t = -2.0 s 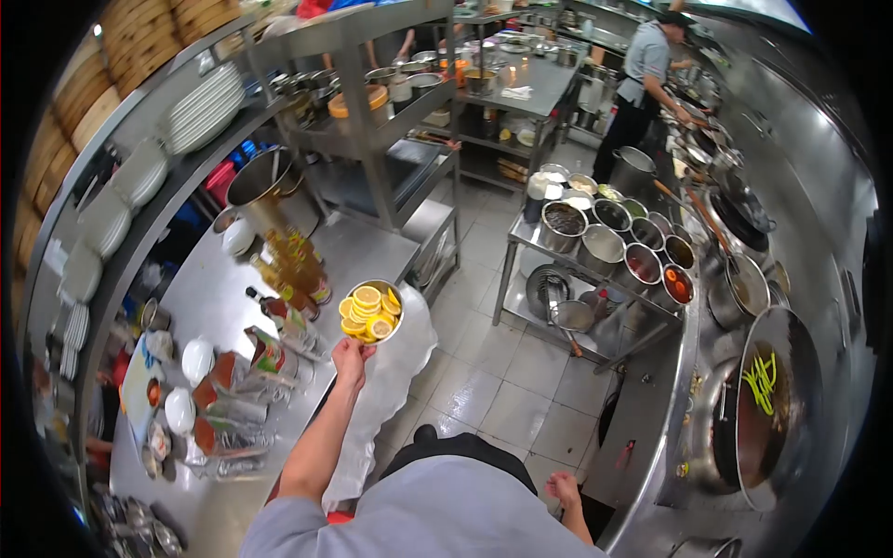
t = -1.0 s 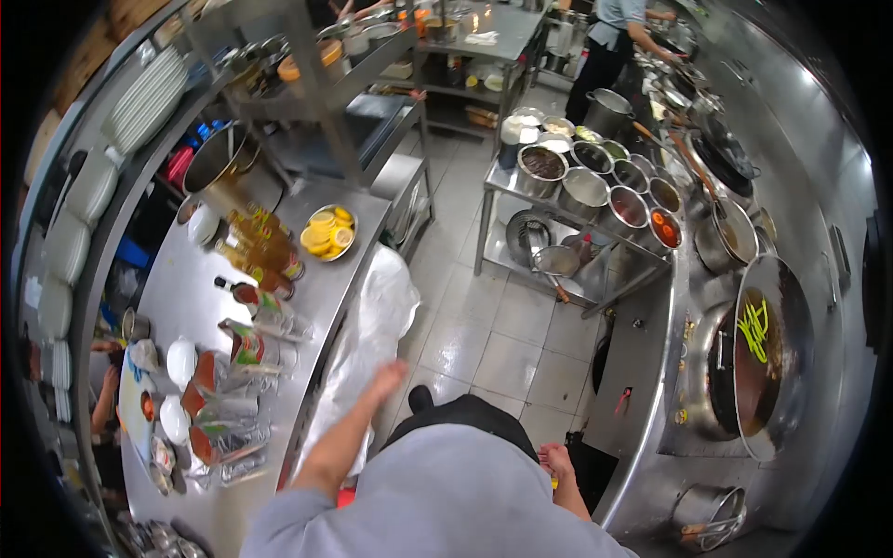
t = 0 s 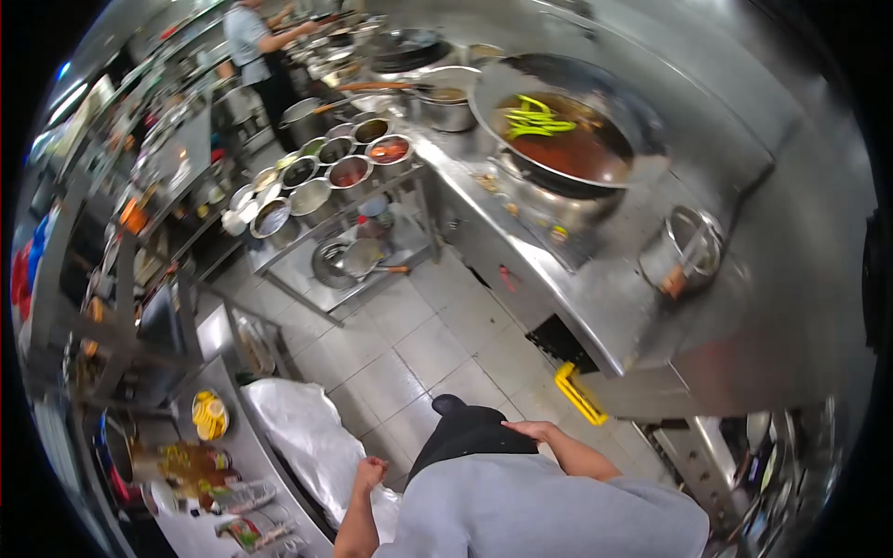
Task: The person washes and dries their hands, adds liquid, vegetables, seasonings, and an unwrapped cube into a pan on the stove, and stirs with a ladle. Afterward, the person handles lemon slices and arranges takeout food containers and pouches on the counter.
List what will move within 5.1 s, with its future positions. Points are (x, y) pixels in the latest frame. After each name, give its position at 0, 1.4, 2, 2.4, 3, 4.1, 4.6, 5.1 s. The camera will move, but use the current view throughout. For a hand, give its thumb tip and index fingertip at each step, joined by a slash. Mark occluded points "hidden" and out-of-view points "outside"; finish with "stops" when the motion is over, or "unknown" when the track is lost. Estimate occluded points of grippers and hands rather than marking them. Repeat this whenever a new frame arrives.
large wok with broth and green chilies: (567, 123) (567, 123) (567, 123) (567, 123) (572, 132) (570, 138) stops
left hand: (388, 461)/(385, 464) (499, 389)/(495, 391) (501, 291)/(501, 291) (495, 244)/(489, 246) (537, 162)/(521, 164) (522, 164)/(505, 166) (522, 177)/(521, 165) (504, 292)/(503, 297)
right hand: (502, 421)/(507, 430) (582, 500)/(579, 502) (563, 451)/(562, 453) (544, 479)/(541, 479) (582, 429)/(580, 428) (556, 456)/(555, 453) (569, 465)/(566, 464) (551, 492)/(550, 493)

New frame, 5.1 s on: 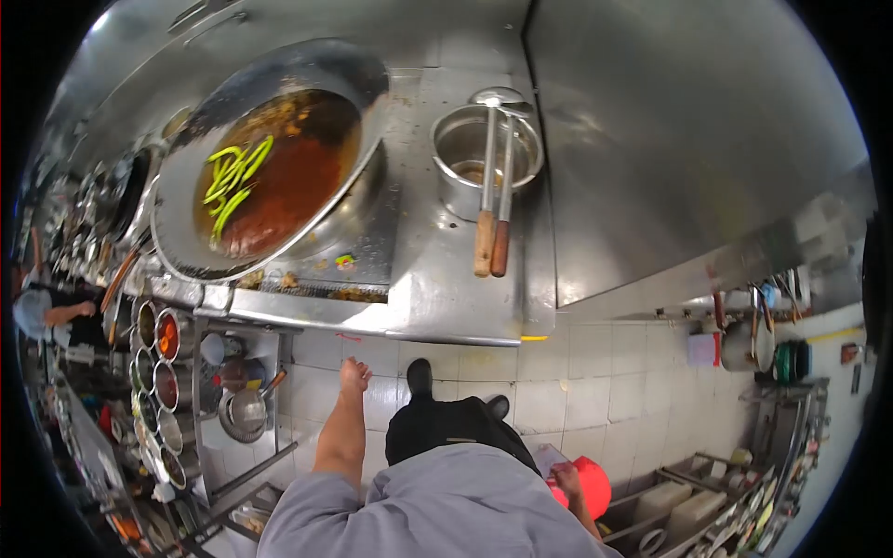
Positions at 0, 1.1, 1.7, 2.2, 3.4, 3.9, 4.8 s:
left hand: (354, 351)/(357, 353) (354, 327)/(354, 326) stops
right hand: (549, 467)/(549, 466) (543, 469)/(545, 468) (542, 477)/(544, 475) stops

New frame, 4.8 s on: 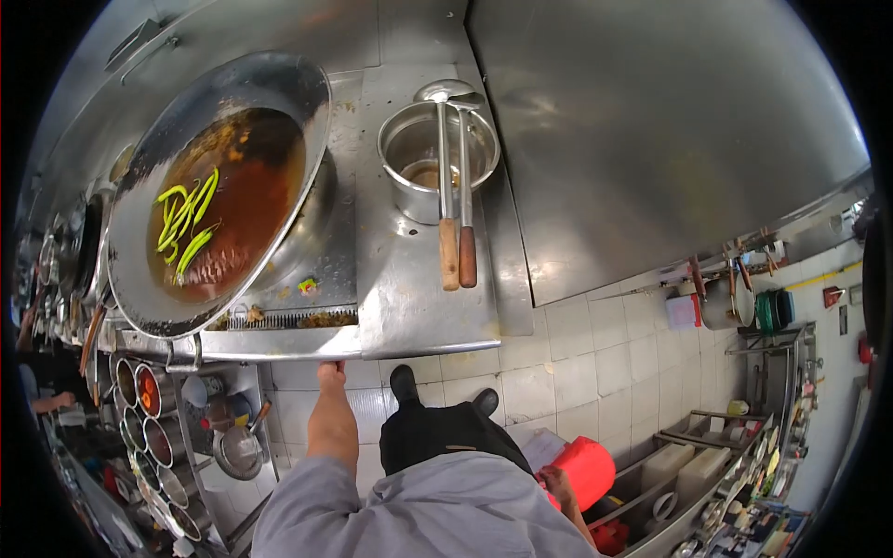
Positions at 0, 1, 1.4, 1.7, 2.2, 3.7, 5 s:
left hand: (328, 343)/(328, 342) (319, 348)/(327, 344) (333, 352)/(341, 357) (377, 383)/(373, 385) (498, 443)/(485, 446) (371, 507)/(374, 508) (532, 491)/(536, 489)
right hand: (541, 469)/(540, 466) (537, 467)/(538, 465) (526, 461)/(529, 459) (532, 454)/(525, 459) (572, 455)/(555, 457) (474, 397)/(479, 399) (409, 406)/(411, 401)

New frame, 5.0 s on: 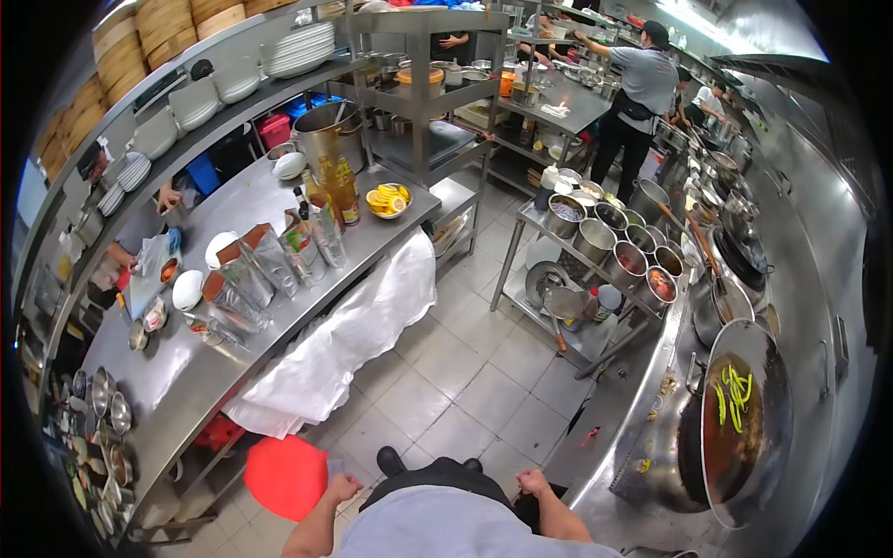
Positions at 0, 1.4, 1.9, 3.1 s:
left hand: (359, 483)/(356, 486) (296, 486)/(299, 490) (313, 516)/(316, 519) (294, 260)/(274, 253)
right hand: (515, 473)/(516, 476) (437, 456)/(440, 460) (430, 431)/(433, 432) (502, 445)/(499, 448)

